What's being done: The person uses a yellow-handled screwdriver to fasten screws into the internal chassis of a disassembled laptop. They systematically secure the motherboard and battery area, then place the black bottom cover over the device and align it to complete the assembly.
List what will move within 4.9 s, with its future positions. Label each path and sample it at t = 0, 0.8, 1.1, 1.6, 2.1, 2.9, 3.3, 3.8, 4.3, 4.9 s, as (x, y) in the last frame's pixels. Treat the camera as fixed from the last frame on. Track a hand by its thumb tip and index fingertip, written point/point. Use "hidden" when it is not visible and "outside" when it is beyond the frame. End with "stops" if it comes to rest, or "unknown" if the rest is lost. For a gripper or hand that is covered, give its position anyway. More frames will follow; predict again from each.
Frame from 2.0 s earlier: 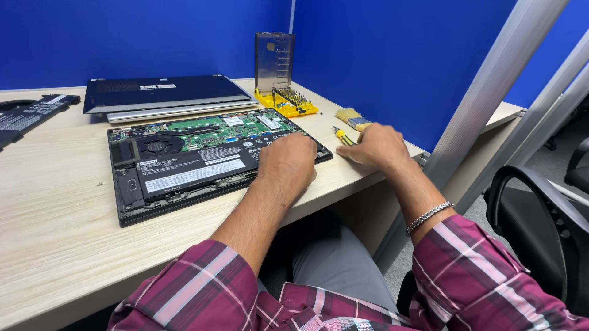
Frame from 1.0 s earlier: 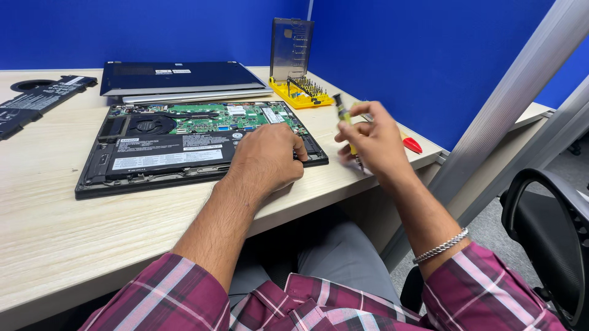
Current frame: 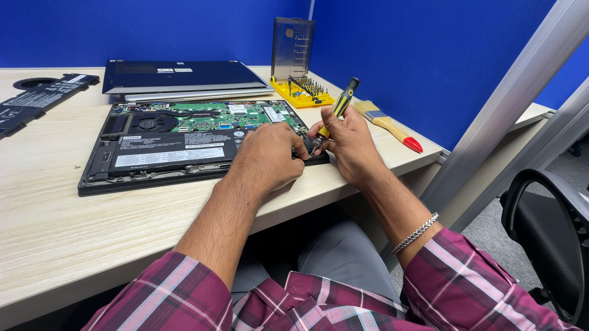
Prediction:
yellow and black screwdriver: (335, 115) (335, 117) (336, 117) (334, 118) (352, 107) (334, 129) (333, 127) (334, 129) (336, 129) (335, 124)
left hand: (294, 166)/(303, 162) (293, 167)/(304, 163) (294, 166)/(305, 163) (295, 165)/(305, 164) (294, 162)/(302, 162) (306, 159)/(300, 149) (304, 162)/(299, 149) (301, 161)/(300, 151) (284, 149)/(294, 145) (291, 163)/(299, 161)
right hand: (327, 107)/(323, 112) (325, 109)/(323, 117) (325, 111)/(323, 117) (321, 113)/(320, 118) (334, 104)/(337, 107) (322, 156)/(322, 153) (321, 156)/(322, 152) (321, 157)/(323, 153) (325, 155)/(321, 152) (318, 129)/(321, 140)

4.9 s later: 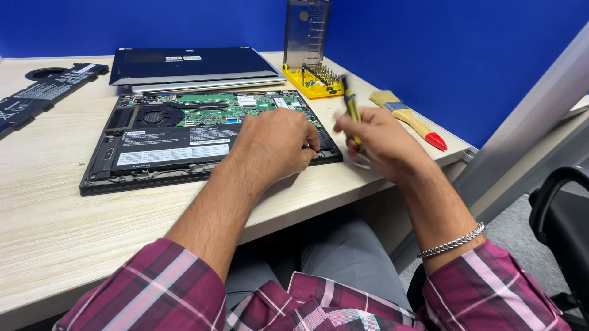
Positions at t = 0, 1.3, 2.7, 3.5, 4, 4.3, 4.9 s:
yellow and black screwdriver: (352, 112) (361, 111) (360, 113) (365, 112) (362, 112) (360, 114) (357, 113)
left hand: (303, 155)/(312, 153) (314, 152)/(312, 147) (314, 151)/(314, 143) (309, 153)/(304, 139) stops
right hand: (333, 117)/(336, 130) (340, 107)/(347, 135) (339, 110)/(342, 136) (344, 109)/(343, 133) (342, 110)/(342, 133) (340, 112)/(339, 134) (333, 115)/(337, 137)

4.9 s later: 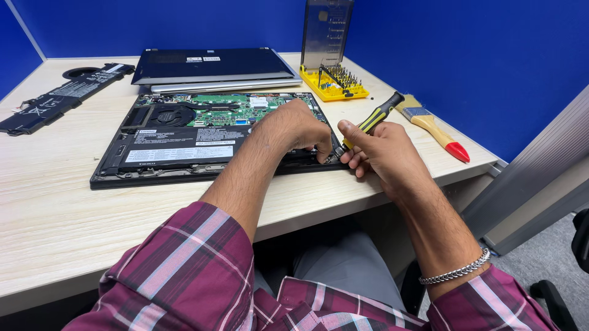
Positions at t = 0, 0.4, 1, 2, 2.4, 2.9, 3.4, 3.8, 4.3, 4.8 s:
yellow and black screwdriver: (368, 124) (385, 113) (371, 141) (366, 139) (376, 134) (389, 121) (371, 130) (368, 132) (365, 134) (349, 147)
left hand: (318, 163)/(309, 148) (320, 164)/(306, 146) (319, 165)/(316, 150) (315, 157)/(314, 153) (325, 161)/(322, 140) (323, 164)/(314, 133) (324, 163)/(316, 148) (331, 163)/(314, 145) (324, 160)/(309, 125) (331, 167)/(322, 148)
right hand: (343, 125)/(347, 148) (346, 133)/(346, 128) (333, 158)/(335, 139) (329, 160)/(330, 139) (346, 148)/(346, 124) (357, 128)/(352, 118) (341, 144)/(341, 120) (338, 145)/(337, 120) (337, 151)/(331, 121) (329, 148)/(330, 133)

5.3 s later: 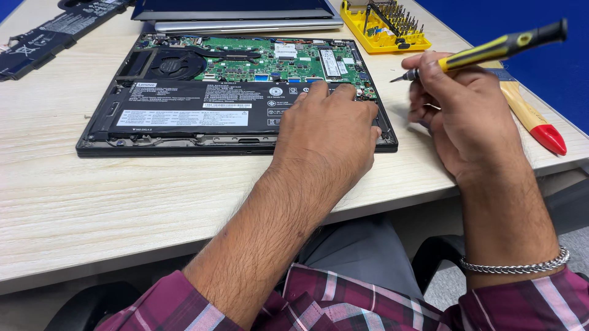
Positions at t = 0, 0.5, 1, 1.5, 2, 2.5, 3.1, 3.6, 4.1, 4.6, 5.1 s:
yellow and black screwdriver: (479, 54) (427, 52) (423, 63) (422, 61) (417, 57) (416, 52) (412, 56) (405, 53) (408, 49) (409, 52) (477, 43)
left hand: (377, 134)/(363, 121) (377, 131)/(367, 124) (374, 132)/(365, 126) (377, 132)/(367, 123) (371, 129)/(366, 126) (371, 129)/(368, 127) (369, 129)/(366, 128) (369, 129)/(366, 130) (368, 129)/(367, 129) (376, 136)/(369, 134) (167, 96)/(144, 80)
right hand: (426, 61)/(409, 69) (387, 69)/(385, 71) (388, 73)/(388, 80) (386, 73)/(385, 81) (381, 75)/(382, 74) (383, 69)/(387, 65) (384, 67)/(389, 63) (380, 65)/(385, 64) (378, 71)/(386, 66) (380, 73)/(383, 70) (443, 46)/(436, 58)

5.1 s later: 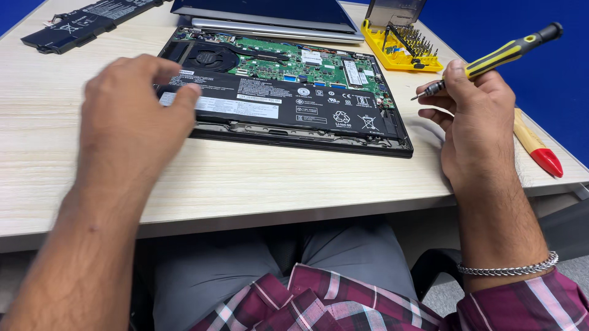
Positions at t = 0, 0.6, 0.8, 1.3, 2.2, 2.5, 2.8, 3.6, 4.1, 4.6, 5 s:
yellow and black screwdriver: (488, 63) (426, 85) (413, 93) (413, 89) (426, 67) (413, 68) (412, 70) (401, 66) (404, 58) (447, 46) (416, 43)
tiny screw: (117, 100) (117, 100) (117, 100) (117, 100) (117, 100) (117, 100) (126, 99) (249, 95) (325, 92) hidden hidden
left hand: (192, 90)/(171, 74) (156, 95)/(127, 82) (153, 96)/(125, 82) (114, 96)/(104, 78) (114, 97)/(104, 85) (125, 98)/(114, 96) (128, 105)/(123, 96) (151, 63)/(153, 64) (332, 87)/(334, 65) (356, 115)/(341, 88) (335, 130)/(320, 130)
right hand: (455, 63)/(447, 73) (402, 116)/(405, 110) (390, 122)/(391, 114) (393, 116)/(390, 112) (395, 81)/(402, 86) (386, 86)/(393, 91) (383, 93)/(391, 93) (360, 89)/(363, 92) (344, 95)/(345, 109) (397, 81)/(396, 84) (410, 70)/(429, 64)

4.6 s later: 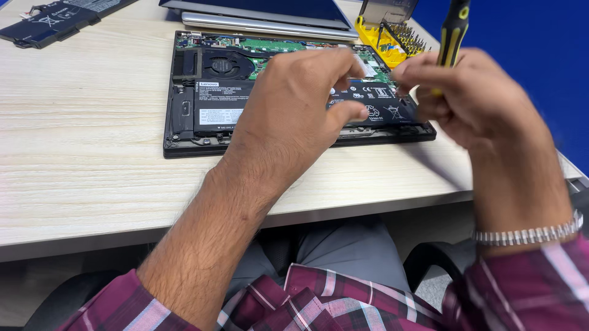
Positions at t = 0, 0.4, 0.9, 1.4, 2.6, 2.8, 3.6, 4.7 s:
yellow and black screwdriver: (450, 44) (407, 40) (414, 41) (418, 80) (415, 83) (422, 80) (435, 62) (425, 70)
opened laptop with exposed motherboard and battery: (287, 87) (287, 87) (287, 87) (300, 88) (274, 98) (275, 96) (280, 100) (280, 100)
left hand: (369, 111)/(354, 84) (343, 126)/(326, 126) (306, 113)/(289, 108) (214, 77)/(168, 51) (151, 84)/(140, 75) (139, 89)/(140, 77) (136, 89)/(154, 85) (143, 86)/(147, 85)
right hand: (400, 77)/(398, 81) (402, 66)/(420, 61) (397, 68)/(419, 81) (401, 102)/(428, 112) (398, 98)/(406, 109) (402, 97)/(405, 99) (419, 73)/(413, 84) (407, 87)/(411, 88)

